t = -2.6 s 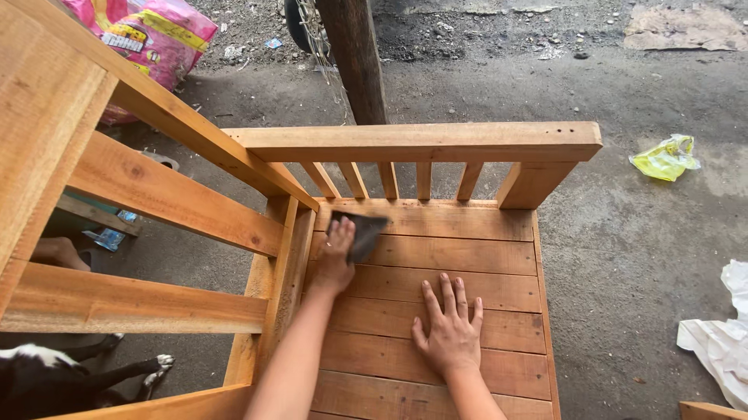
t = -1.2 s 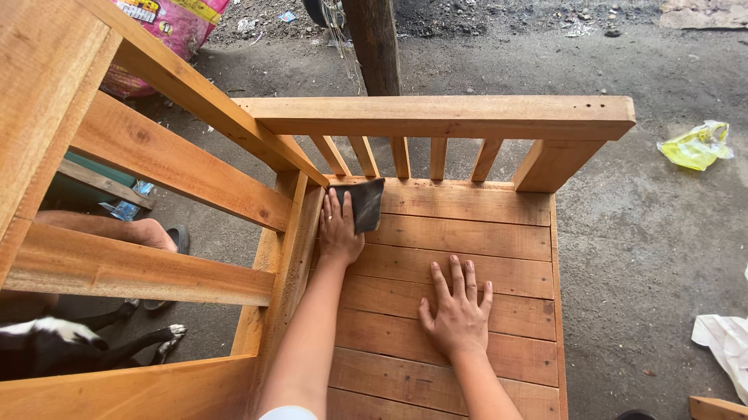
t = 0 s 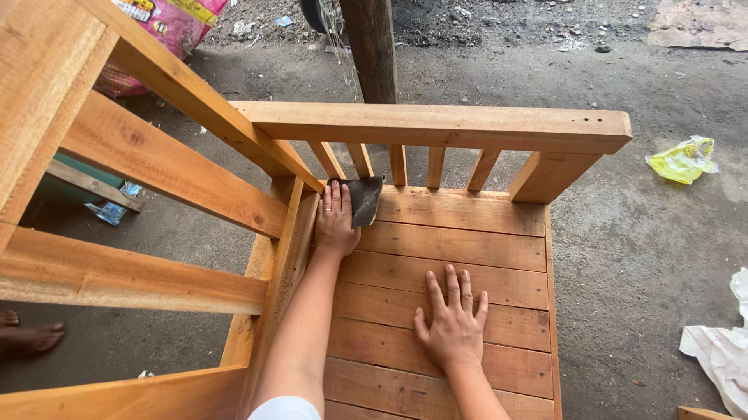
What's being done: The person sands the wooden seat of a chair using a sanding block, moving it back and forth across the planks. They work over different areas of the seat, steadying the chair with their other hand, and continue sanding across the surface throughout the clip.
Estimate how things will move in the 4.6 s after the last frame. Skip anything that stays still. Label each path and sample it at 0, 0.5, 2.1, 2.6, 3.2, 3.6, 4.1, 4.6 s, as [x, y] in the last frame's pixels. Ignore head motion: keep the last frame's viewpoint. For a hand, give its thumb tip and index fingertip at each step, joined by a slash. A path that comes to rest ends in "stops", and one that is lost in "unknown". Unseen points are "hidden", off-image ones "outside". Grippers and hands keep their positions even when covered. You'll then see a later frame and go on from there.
black sandpaper sanding block: [353, 202] [356, 247] [494, 236] [349, 215] [581, 244] [378, 240] [490, 250] [343, 239]
left hand: [355, 221]/[340, 185] [356, 266]/[346, 230] [476, 239]/[498, 205] [360, 238]/[351, 194] [562, 265]/[573, 225] [380, 261]/[378, 224] [480, 268]/[471, 220] [361, 257]/[342, 219]
right hand: [420, 311]/[430, 269] [430, 305]/[437, 267] [511, 301]/[548, 288] [513, 302]/[550, 288] [514, 305]/[547, 292] [513, 301]/[550, 287] stops

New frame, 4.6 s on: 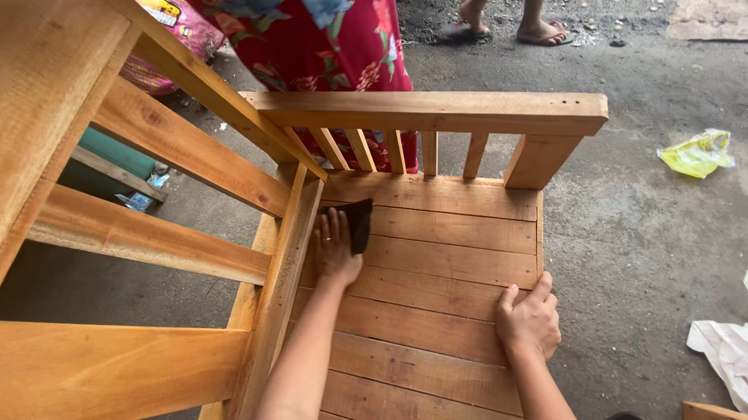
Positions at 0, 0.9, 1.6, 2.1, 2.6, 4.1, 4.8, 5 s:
black sandpaper sanding block: [347, 226] [397, 275] [426, 299] [452, 214] [480, 248] [346, 258] [449, 264] [332, 252]
left hand: [364, 245]/[346, 207] [397, 290]/[383, 250] [422, 313]/[421, 267] [449, 241]/[444, 195] [474, 271]/[474, 227] [376, 269]/[360, 231] [483, 281]/[478, 241] [374, 252]/[365, 224]
right hand: [511, 286]/[548, 275] [530, 297]/[544, 285] [524, 298]/[536, 290] [524, 297]/[535, 290] [531, 300]/[534, 293] [530, 293]/[534, 296] stops

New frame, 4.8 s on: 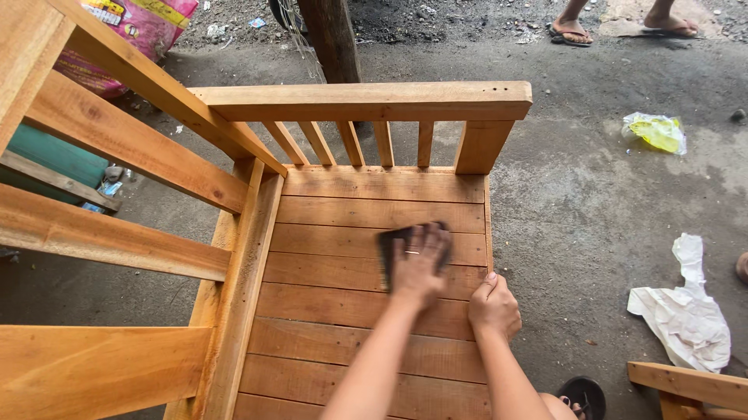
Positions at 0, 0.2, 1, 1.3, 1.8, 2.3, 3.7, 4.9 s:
black sandpaper sanding block: [413, 252] [298, 248] [375, 231] [333, 243] [379, 264] [339, 304] [314, 308] [319, 242]
left hand: [444, 265]/[438, 228] [340, 246]/[330, 219] [404, 239]/[395, 210] [369, 246]/[356, 217] [406, 278]/[400, 244] [358, 325]/[362, 282] [335, 319]/[329, 284] [341, 255]/[330, 225]
right hand: [491, 275]/[490, 277] [490, 272]/[490, 278] [498, 274]/[493, 281] [496, 274]/[490, 281] [508, 277]/[499, 279] [414, 288]/[431, 258] [418, 288]/[435, 258] [420, 283]/[433, 257]

